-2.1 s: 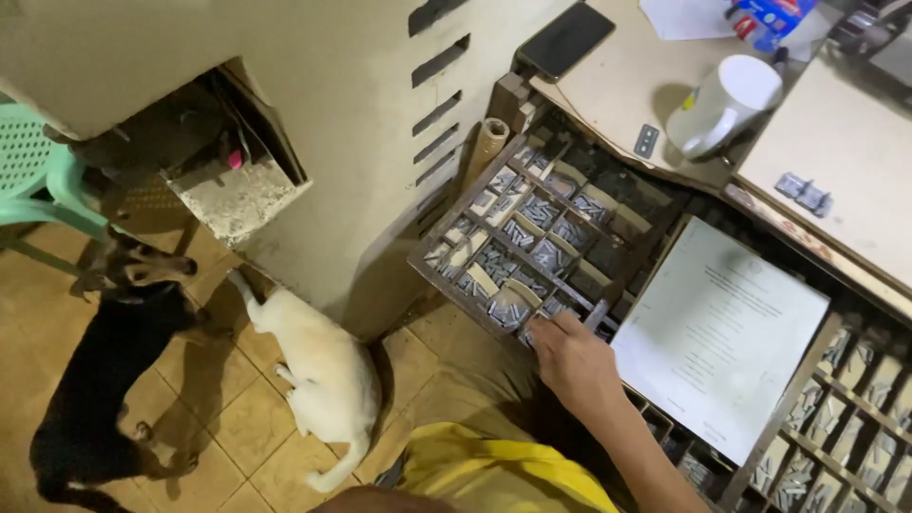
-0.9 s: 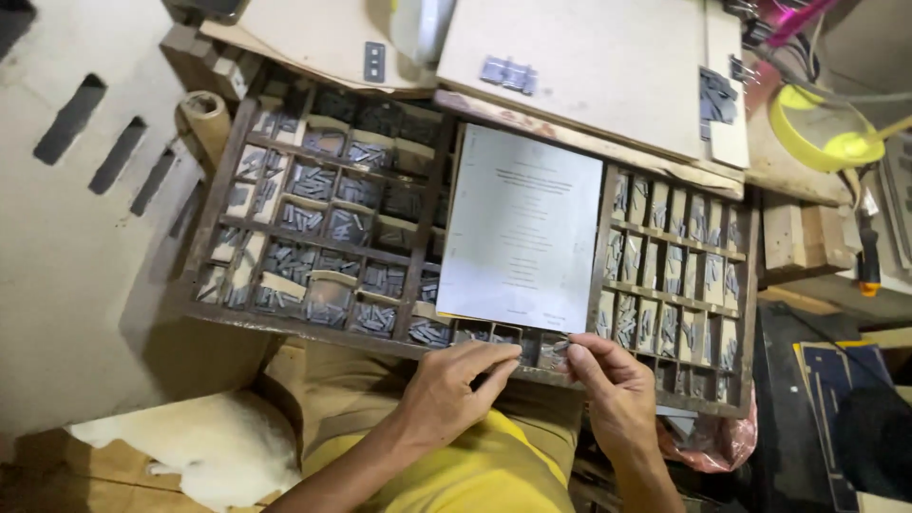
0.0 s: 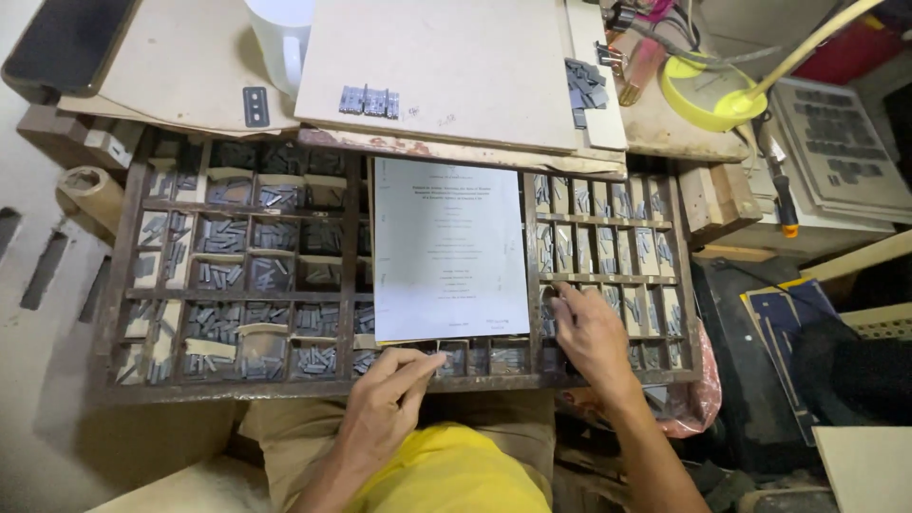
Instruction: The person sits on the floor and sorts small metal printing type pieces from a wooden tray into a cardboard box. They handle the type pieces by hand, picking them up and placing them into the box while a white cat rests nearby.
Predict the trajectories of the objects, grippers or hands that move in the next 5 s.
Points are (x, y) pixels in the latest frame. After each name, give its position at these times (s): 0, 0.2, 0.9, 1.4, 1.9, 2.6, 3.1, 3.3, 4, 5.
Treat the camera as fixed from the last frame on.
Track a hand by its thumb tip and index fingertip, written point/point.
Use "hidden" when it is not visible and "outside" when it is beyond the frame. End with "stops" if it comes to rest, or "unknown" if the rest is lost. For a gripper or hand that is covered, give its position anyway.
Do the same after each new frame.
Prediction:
row of grey metal type pieces: (440, 359) (435, 362) (463, 359) (519, 388) (435, 351) (419, 341) (522, 400) (512, 414) (442, 364) (443, 362)
left hand: (419, 379)/(444, 353) (427, 382)/(439, 360) (463, 375)/(465, 357) (515, 398)/(517, 368) (431, 364)/(443, 348) (420, 351)/(421, 337) (517, 404)/(518, 368) (513, 418)/(516, 394) (440, 377)/(444, 360) (442, 375)/(446, 360)
right hand: (554, 307)/(556, 284) (547, 307)/(551, 300) (603, 338)/(595, 325) (518, 379)/(511, 384) (597, 328)/(592, 312) (661, 267)/(657, 262) (534, 397)/(530, 403) (520, 416)/(511, 417) (557, 330)/(551, 317) (566, 331)/(557, 322)

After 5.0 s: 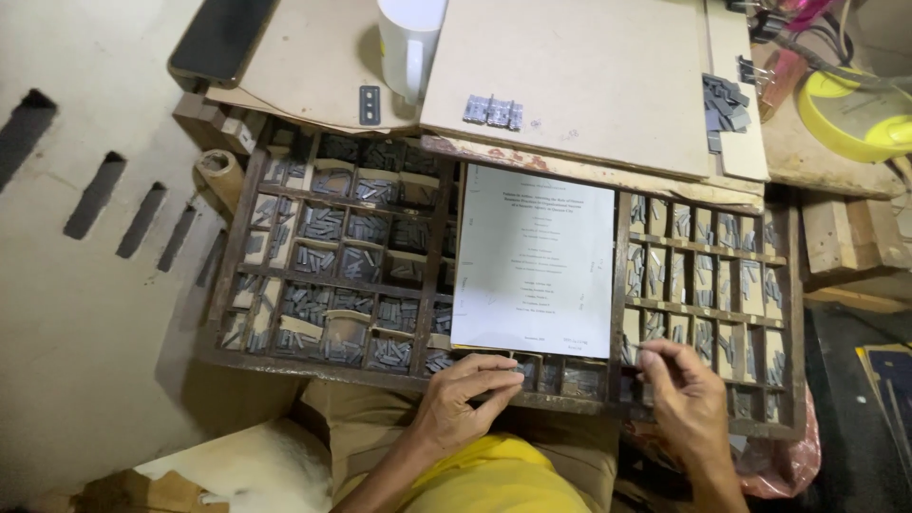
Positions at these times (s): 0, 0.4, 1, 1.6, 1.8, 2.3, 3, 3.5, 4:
row of grey metal type pieces: (520, 378) (564, 385) (571, 387) (589, 416) (582, 417) (544, 384) (544, 387) (563, 392) (560, 390)
left hand: (518, 390)/(524, 376) (560, 397)/(567, 372) (576, 399)/(574, 367) (593, 419)/(598, 397) (581, 424)/(599, 393) (535, 391)/(547, 385) (538, 396)/(548, 380) (560, 405)/(565, 382) (560, 400)/(564, 370)
right hand: (650, 364)/(641, 352) (644, 396)/(641, 368) (627, 401)/(622, 387) (592, 417)/(578, 409) (586, 414)/(572, 413) (678, 346)/(679, 331) (614, 395)/(608, 378) (618, 404)/(609, 391) (619, 411)/(614, 399)

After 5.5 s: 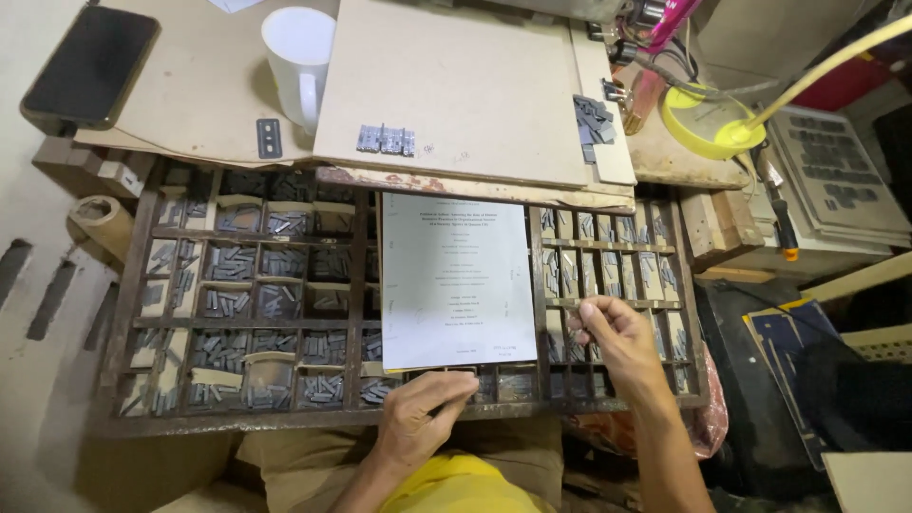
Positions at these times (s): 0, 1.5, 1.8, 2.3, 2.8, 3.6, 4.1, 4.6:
row of grey metal type pieces: (475, 385) (466, 381) (453, 381) (456, 390) (470, 409) (481, 412) (482, 406) (447, 397)
left hand: (473, 398)/(478, 381) (460, 393)/(470, 370) (451, 392)/(458, 374) (457, 402)/(461, 382) (476, 413)/(473, 387) (479, 418)/(478, 393) (470, 416)/(481, 389) (457, 414)/(442, 356)
right hand: (585, 307)/(576, 310) (560, 248)/(555, 221) (549, 222)/(550, 214) (535, 340)/(527, 344) (521, 395)/(514, 383) (498, 406)/(488, 409) (480, 420)/(480, 407) unknown

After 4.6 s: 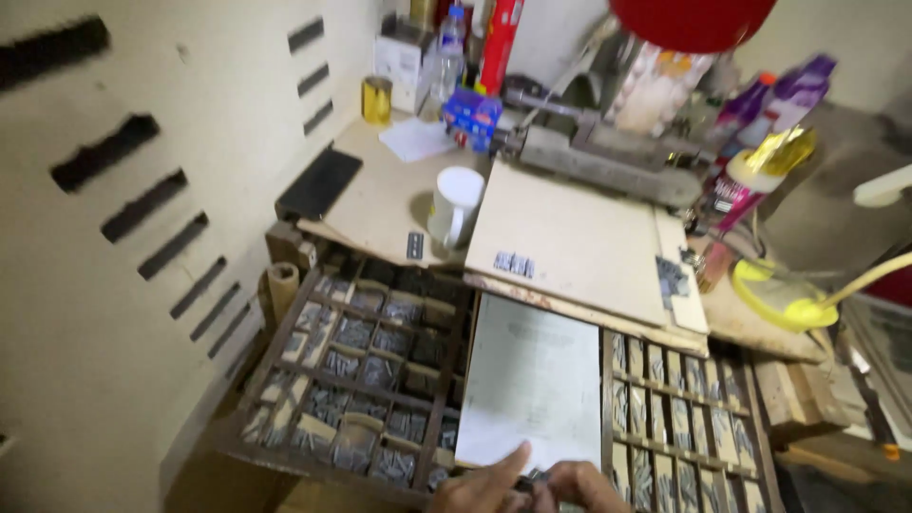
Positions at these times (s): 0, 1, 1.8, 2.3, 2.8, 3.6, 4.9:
row of grey metal type pieces: (530, 482) (583, 288) stops
left hand: (530, 509)/(526, 446) (362, 505)/(361, 491) (358, 497)/(355, 486) (360, 497)/(353, 486) (355, 498)/(349, 488) (455, 500)/(449, 476) (452, 493)/(460, 480)

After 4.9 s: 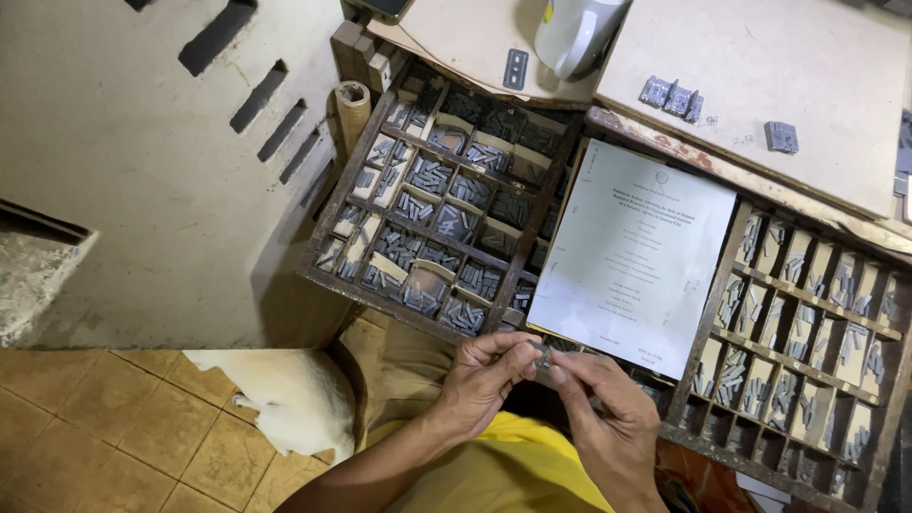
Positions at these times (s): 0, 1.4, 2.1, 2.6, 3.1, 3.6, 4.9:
small bunch of metal type pieces: (543, 358) (568, 374) (565, 376) (566, 386) (466, 382) (452, 373) (447, 375)
left hand: (529, 352)/(537, 340) (560, 381)/(566, 362) (558, 381)/(561, 365) (556, 389)/(558, 372) (459, 388)/(463, 384) (446, 378)/(452, 372) (445, 376)/(443, 383)
right hand: (555, 375)/(549, 354) (577, 382)/(561, 370) (582, 381)/(572, 379) (576, 387)/(568, 394) (535, 368)/(529, 363) (489, 337)/(483, 328) (574, 361)/(570, 353)

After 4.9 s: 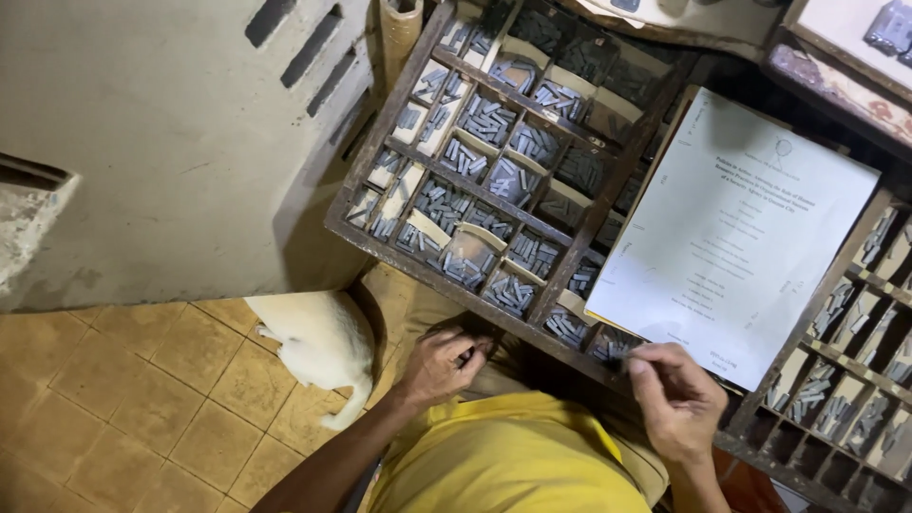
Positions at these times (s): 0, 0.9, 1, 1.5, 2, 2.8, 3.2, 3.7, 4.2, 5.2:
small bunch of metal type pieces: (482, 348) (481, 345) (482, 346) (481, 344) (479, 344) (478, 343) (479, 344) (480, 343) (589, 327) (660, 368)
thin metal type piece: hidden hidden hidden hidden hidden hidden (507, 288) (511, 289) (624, 322) (667, 366)
left hand: (479, 350)/(476, 356) (476, 351)/(474, 352) (476, 351)/(476, 351) (475, 349)/(477, 350) (477, 350)/(479, 348) (478, 346)/(472, 351) (479, 343)/(468, 354) (481, 343)/(486, 339) (583, 348)/(591, 314) (663, 384)/(672, 363)
right hand: (640, 364)/(637, 355) (538, 316)/(533, 296) (535, 323)/(531, 304) (524, 319)/(525, 307) (538, 324)/(537, 310) (493, 298)/(502, 280) (495, 296)/(499, 279) (505, 296)/(502, 288) (635, 331)/(655, 286) (669, 384)/(711, 340)

